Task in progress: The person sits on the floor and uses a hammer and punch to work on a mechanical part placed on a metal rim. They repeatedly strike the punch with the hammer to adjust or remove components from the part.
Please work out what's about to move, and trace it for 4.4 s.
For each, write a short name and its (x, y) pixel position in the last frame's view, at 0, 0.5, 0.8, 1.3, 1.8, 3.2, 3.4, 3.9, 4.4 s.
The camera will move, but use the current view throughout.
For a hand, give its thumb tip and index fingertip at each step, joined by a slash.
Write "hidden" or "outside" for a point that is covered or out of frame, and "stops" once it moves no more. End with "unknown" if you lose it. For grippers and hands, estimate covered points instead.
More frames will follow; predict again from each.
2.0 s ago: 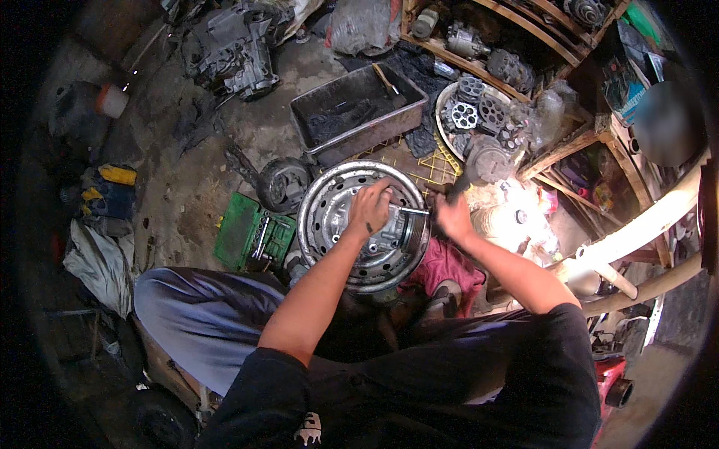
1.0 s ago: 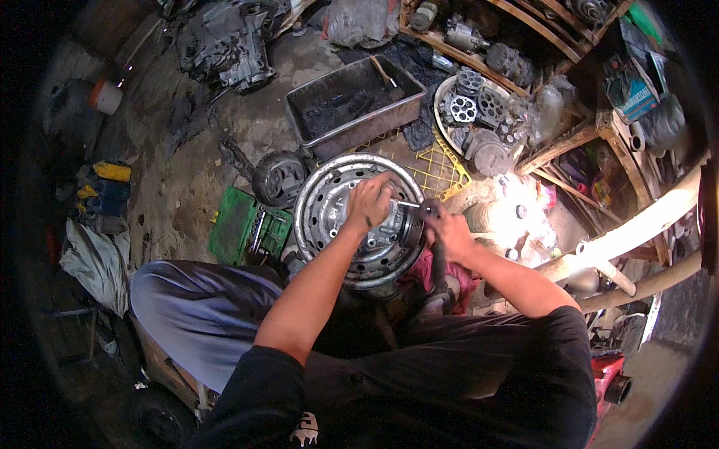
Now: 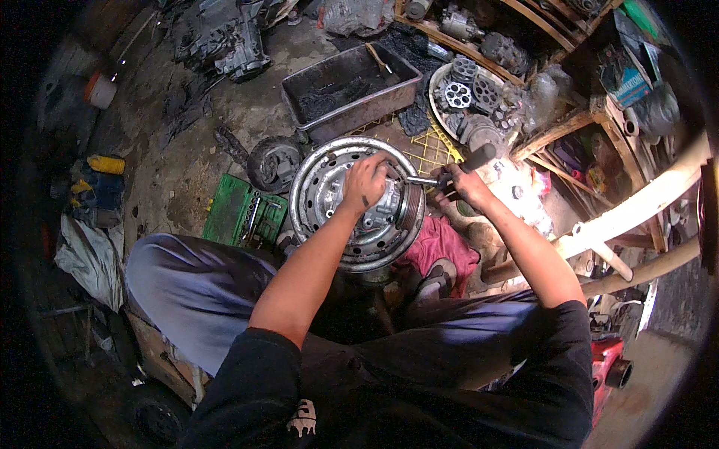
ratchet wrench with black handle: (463, 168) (455, 157) (455, 157) (436, 228) (449, 157) (445, 149) (443, 214) (444, 148) (452, 185)
left hand: (384, 168)/(388, 159) (383, 167)/(388, 157) (386, 166)/(390, 157) (408, 190)/(407, 180) (407, 192)/(405, 183) (401, 191)/(401, 182) stops
right hand: (445, 167)/(440, 179) (437, 164)/(429, 181) (440, 163)/(430, 180) (429, 210)/(433, 188) (425, 176)/(432, 187) (431, 175)/(429, 172) (437, 208)/(430, 199) (433, 175)/(432, 173) (439, 197)/(435, 187)

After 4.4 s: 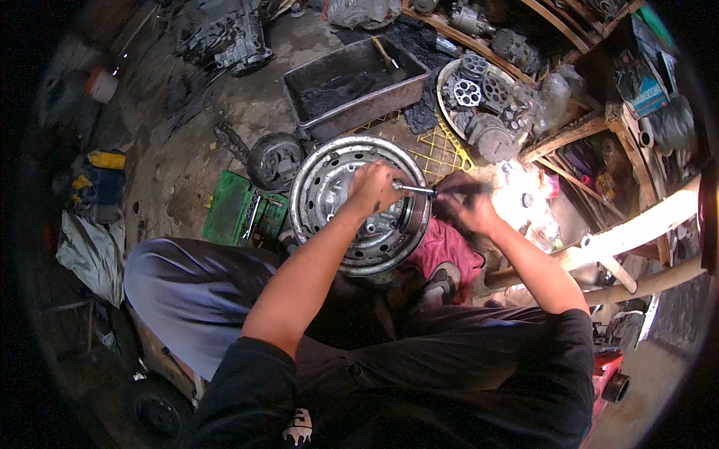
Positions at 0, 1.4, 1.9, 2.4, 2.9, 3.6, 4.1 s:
ratchet wrench with black handle: (461, 190) (449, 210) (451, 148) (450, 216) (448, 149) (457, 156) (460, 175)
right hand: (447, 202)/(443, 192) (446, 213)/(441, 198) (440, 174)/(439, 171) (448, 215)/(440, 201) (438, 171)/(438, 170) (441, 181)/(441, 175) (443, 193)/(445, 184)

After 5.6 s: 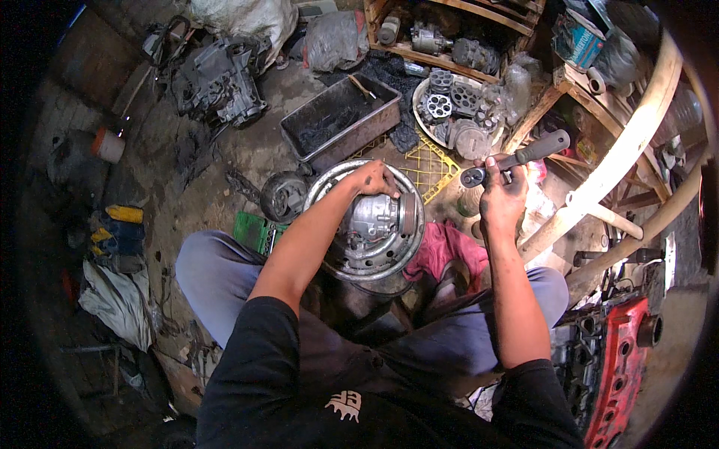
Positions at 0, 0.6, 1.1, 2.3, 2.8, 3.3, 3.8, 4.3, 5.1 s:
ratchet wrench with black handle: (515, 159) (506, 159) (478, 162) (403, 181) stops
left hand: (398, 194)/(391, 190) (396, 194)/(390, 191) (396, 195)/(389, 192) (371, 157)/(377, 167) (369, 155)/(375, 168) (368, 152)/(377, 167) (368, 155)/(376, 168) (376, 163)/(377, 172) (388, 188)/(386, 184)
right hand: (490, 160)/(491, 161) (480, 159)/(481, 161) (456, 169)/(459, 167) (396, 194)/(414, 196) (395, 191)/(410, 192) stops

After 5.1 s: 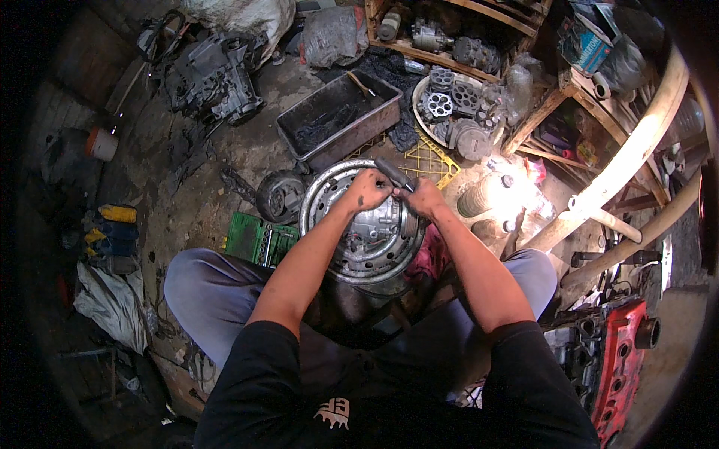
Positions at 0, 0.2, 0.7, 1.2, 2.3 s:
ratchet wrench with black handle: (402, 183) (405, 182) (405, 181) (412, 178) (375, 167)
silver compressor with pulley: (376, 218) (376, 218) (377, 218) (378, 219) (356, 217)
left hand: (390, 189)/(388, 186) (390, 186)/(387, 183) (389, 186)/(386, 184) (396, 189)/(393, 187) (298, 211)/(298, 213)
right hand: (396, 195)/(411, 191) (396, 194)/(411, 190) (395, 197)/(408, 191) (399, 192)/(408, 187) (371, 181)/(380, 191)

